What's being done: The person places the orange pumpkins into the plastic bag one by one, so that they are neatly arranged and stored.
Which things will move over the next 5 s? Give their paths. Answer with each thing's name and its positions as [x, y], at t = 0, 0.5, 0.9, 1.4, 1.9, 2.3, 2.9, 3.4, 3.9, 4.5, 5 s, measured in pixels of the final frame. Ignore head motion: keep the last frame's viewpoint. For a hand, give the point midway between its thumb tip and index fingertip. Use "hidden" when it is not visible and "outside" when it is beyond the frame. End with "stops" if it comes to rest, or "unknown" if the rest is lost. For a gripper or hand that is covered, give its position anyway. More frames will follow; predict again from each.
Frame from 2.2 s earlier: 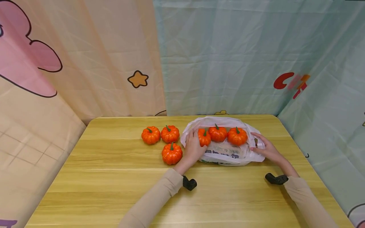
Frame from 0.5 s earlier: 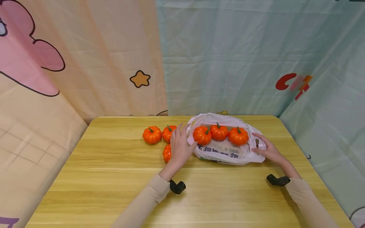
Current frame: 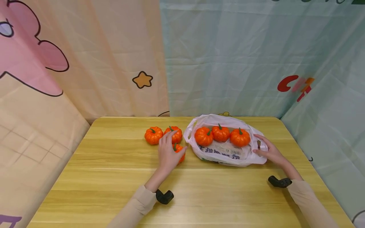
orange toy pumpkin: [177, 153] [176, 153] [176, 154] [176, 154] [179, 155] [183, 153] [199, 146] [219, 141] [230, 140] [237, 148] [239, 154]
left hand: [181, 139] [176, 149] [176, 153] [176, 154] [178, 154] [182, 152] [199, 144] [219, 140] [229, 138] [236, 146] [238, 150]

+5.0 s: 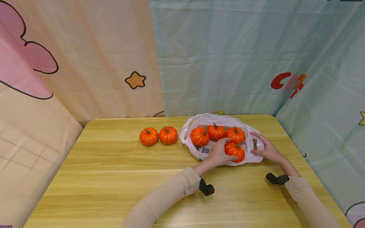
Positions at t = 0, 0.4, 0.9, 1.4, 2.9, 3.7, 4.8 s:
left hand: [234, 148] [234, 151] [233, 152] [233, 152] [204, 138] [158, 133] [148, 135]

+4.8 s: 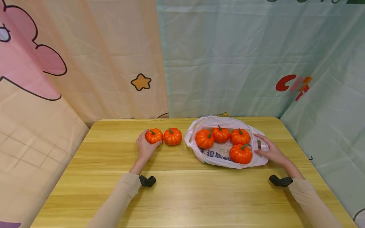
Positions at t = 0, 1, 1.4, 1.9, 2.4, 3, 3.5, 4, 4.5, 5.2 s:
orange toy pumpkin: [154, 136] [157, 144] [167, 146] [184, 145] [203, 141] [221, 143] [224, 146] [223, 148] stops
left hand: [153, 136] [156, 144] [166, 145] [184, 144] [204, 142] [222, 143] [225, 145] [224, 147] [223, 149] [222, 150]

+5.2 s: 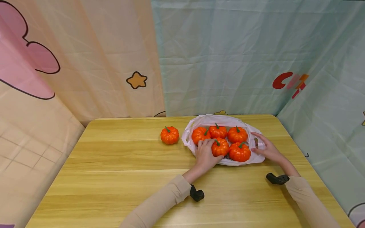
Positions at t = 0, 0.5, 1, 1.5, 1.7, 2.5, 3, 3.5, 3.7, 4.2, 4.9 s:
left hand: [219, 149] [220, 149] [219, 149] [202, 141] [190, 137] [166, 133] [168, 135] [170, 135] [170, 135] [171, 136] [172, 130]

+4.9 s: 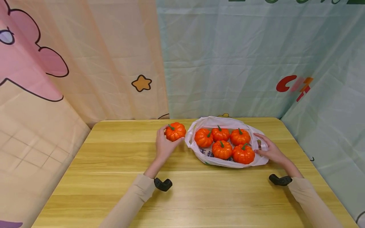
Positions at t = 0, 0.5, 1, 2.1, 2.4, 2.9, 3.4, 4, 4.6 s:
orange toy pumpkin: [176, 132] [191, 132] [203, 143] [206, 149] [206, 148] [213, 136] [229, 134] stops
left hand: [175, 132] [190, 132] [203, 143] [206, 149] [206, 148] [215, 136] [230, 133] [234, 136] [220, 126]

